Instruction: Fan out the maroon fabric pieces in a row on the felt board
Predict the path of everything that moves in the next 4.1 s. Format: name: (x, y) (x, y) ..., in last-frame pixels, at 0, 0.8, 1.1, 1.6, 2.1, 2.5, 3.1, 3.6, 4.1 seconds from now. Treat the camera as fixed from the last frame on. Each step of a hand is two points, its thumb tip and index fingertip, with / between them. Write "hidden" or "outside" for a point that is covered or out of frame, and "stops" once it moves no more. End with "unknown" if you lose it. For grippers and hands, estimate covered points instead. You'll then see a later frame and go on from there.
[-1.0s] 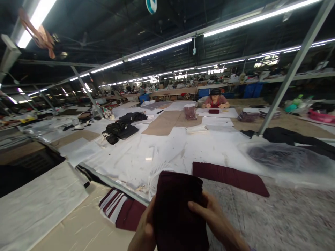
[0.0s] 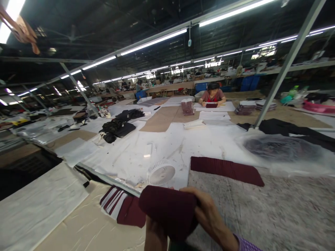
thick stack of maroon fabric pieces: (170, 211) (175, 207) (176, 209) (173, 211) (172, 211) (169, 219) (184, 204) (166, 211) (173, 206)
left hand: (169, 206)/(174, 208) (168, 196)/(169, 189) (170, 203)/(172, 198) (171, 210)/(173, 205) (171, 208)/(173, 205) (145, 201)/(166, 199) outside (141, 229)/(145, 215) (166, 210)/(169, 204)
right hand: (186, 202)/(179, 197) (188, 194)/(188, 177) (184, 196)/(183, 178) (181, 210)/(183, 192) (179, 213)/(177, 204) (174, 209)/(169, 212) (188, 196)/(191, 196) (172, 202)/(172, 201) (181, 203)/(182, 206)

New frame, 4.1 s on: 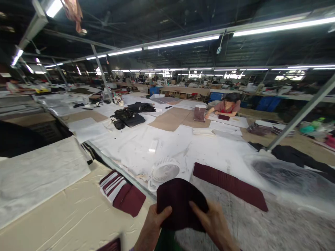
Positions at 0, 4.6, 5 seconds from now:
thick stack of maroon fabric pieces: (181, 204) (208, 228) (214, 226)
left hand: (174, 206)/(176, 201) (197, 196)/(205, 174) (208, 209)/(210, 198)
right hand: (190, 204)/(188, 206) (220, 240)/(232, 245) (214, 211)/(207, 207)

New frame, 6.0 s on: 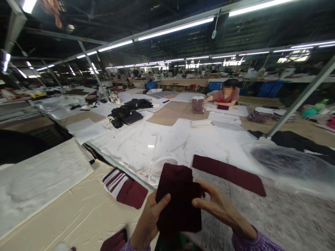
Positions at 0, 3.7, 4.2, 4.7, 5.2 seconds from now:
thick stack of maroon fabric pieces: (178, 199) (182, 210) (183, 218) (192, 226) (209, 227)
left hand: (171, 194)/(173, 183) (171, 198)/(174, 191) (174, 192)/(178, 188) (187, 212)/(190, 204) (191, 205)/(194, 193)
right hand: (190, 201)/(190, 195) (189, 201)/(185, 196) (198, 210)/(195, 203) (203, 213)/(198, 206) (210, 215)/(205, 208)

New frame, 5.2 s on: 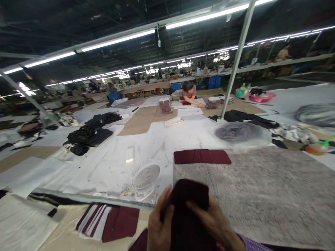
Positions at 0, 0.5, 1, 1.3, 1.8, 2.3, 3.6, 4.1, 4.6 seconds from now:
thick stack of maroon fabric pieces: (188, 213) (197, 206) (197, 202) (204, 200) (210, 203) (209, 202) (206, 203) (198, 192) (191, 188)
left hand: (170, 202)/(172, 189) (184, 197)/(185, 192) (184, 190)/(183, 182) (193, 185)/(189, 175) (200, 189)/(195, 175) (202, 189)/(205, 181) (200, 194)/(201, 184) (191, 181)/(184, 168) (186, 177)/(181, 166)
right hand: (187, 202)/(183, 198) (196, 192)/(193, 191) (204, 190)/(198, 183) (211, 187)/(208, 175) (225, 189)/(221, 179) (218, 195)/(212, 188) (213, 190)/(215, 184) (211, 195)/(201, 187) (204, 196)/(200, 199)

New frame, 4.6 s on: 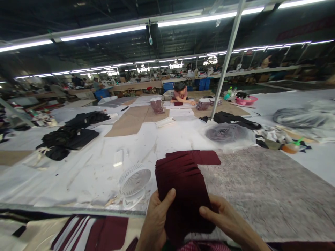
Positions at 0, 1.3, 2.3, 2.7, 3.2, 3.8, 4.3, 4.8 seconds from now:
thick stack of maroon fabric pieces: (184, 197) (192, 208) (189, 207) (187, 205) (189, 207) (191, 209) (188, 209) (186, 207)
left hand: (179, 187)/(173, 172) (186, 196)/(189, 187) (181, 197)/(179, 180) (180, 195)/(180, 180) (159, 180)/(163, 168) (176, 203)/(178, 180) (178, 200)/(176, 180) (176, 198)/(176, 180)
right hand: (198, 206)/(194, 209) (203, 195)/(198, 184) (207, 194)/(203, 173) (201, 201)/(192, 187) (197, 196)/(192, 191) (198, 198)/(191, 191) (202, 195)/(199, 174) (200, 197)/(194, 177)

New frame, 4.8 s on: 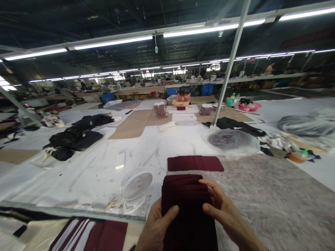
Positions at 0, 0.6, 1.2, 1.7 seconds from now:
left hand: (179, 203)/(178, 185) (174, 196)/(176, 183) (157, 184)/(166, 173) (159, 183)/(166, 174)
right hand: (202, 204)/(196, 183) (196, 195)/(187, 188) stops

